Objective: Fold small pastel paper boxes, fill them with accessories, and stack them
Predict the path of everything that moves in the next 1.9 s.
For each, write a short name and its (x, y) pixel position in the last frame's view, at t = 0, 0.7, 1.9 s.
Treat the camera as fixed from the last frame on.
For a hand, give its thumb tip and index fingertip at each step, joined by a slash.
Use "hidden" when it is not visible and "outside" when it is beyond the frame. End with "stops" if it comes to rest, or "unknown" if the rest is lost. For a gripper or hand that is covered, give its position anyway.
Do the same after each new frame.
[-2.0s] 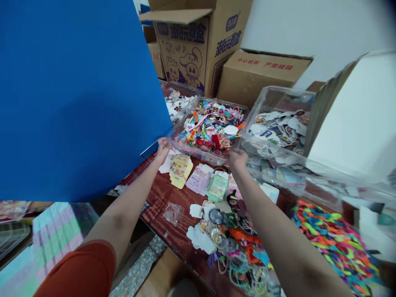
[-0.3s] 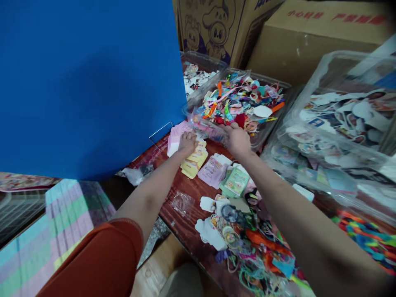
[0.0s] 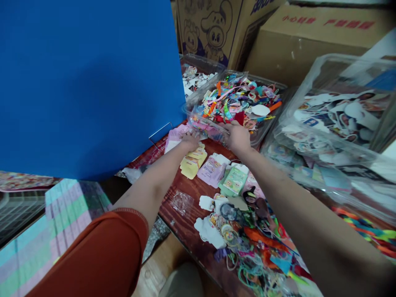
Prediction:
left hand: (199, 145)/(200, 137) (195, 151)/(195, 140) (192, 150)/(191, 143)
right hand: (222, 131)/(220, 126) (223, 134)/(220, 130) (185, 174)/(186, 163)

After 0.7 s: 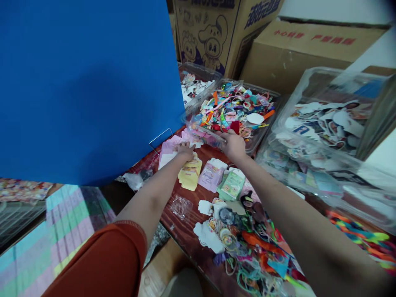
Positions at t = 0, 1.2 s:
right hand: (219, 141)/(217, 137) (184, 179)/(184, 169)

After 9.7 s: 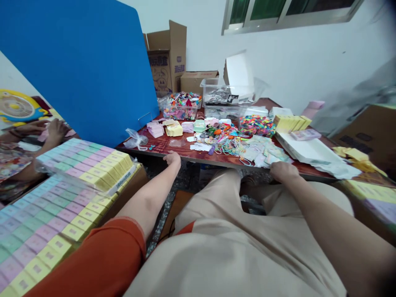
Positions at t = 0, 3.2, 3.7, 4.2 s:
left hand: (174, 149)/(169, 151) (170, 118)/(169, 115) (171, 122)/(173, 121) (172, 120)/(175, 120)

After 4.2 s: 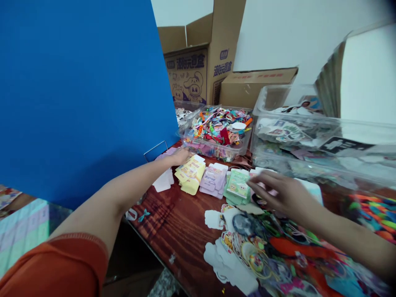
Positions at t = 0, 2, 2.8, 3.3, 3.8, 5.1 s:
small bunch of flat pink paper boxes: (170, 153) (182, 152) (173, 150) (175, 152) (198, 192) (161, 164)
left hand: (189, 160)/(194, 158) (189, 160)/(191, 156) (169, 156)/(176, 151) (155, 166)/(170, 154) (186, 236)/(211, 239) unknown
right hand: (246, 181)/(246, 179) (224, 143)/(219, 138) (231, 153)/(225, 148) (206, 165)/(203, 165) (191, 196)/(189, 194) outside

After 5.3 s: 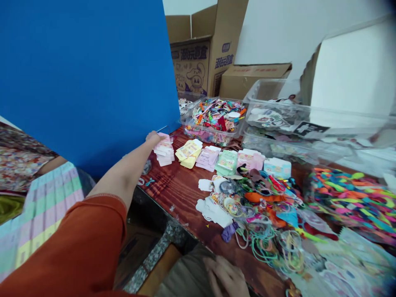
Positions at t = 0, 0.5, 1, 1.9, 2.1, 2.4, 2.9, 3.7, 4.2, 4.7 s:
small bunch of flat pink paper boxes: (163, 142) (166, 146) stops
left hand: (164, 135)/(160, 133) (171, 144)/(164, 142) (174, 147)/(168, 142) (183, 171)/(198, 153) (188, 166)/(199, 155) (190, 162)/(201, 152) (219, 195)/(225, 181) outside outside/(285, 294) outside/(289, 296)
right hand: (213, 270)/(204, 262) (214, 270)/(203, 263) (212, 272)/(203, 267) outside/(219, 295) outside/(226, 294) (234, 294)/(225, 288) outside outside/(333, 281) outside/(331, 282) outside

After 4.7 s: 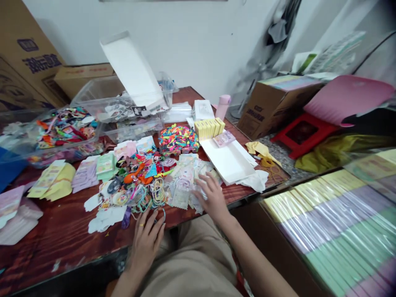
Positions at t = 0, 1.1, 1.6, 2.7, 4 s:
left hand: (160, 227)/(164, 216) (159, 229)/(165, 219) (159, 229)/(165, 221) (89, 170)/(94, 167) (127, 147)/(123, 150)
right hand: (195, 191)/(194, 180) (238, 146)/(238, 143) (225, 138)/(228, 135) (180, 186)/(178, 181) (181, 181)/(178, 177)

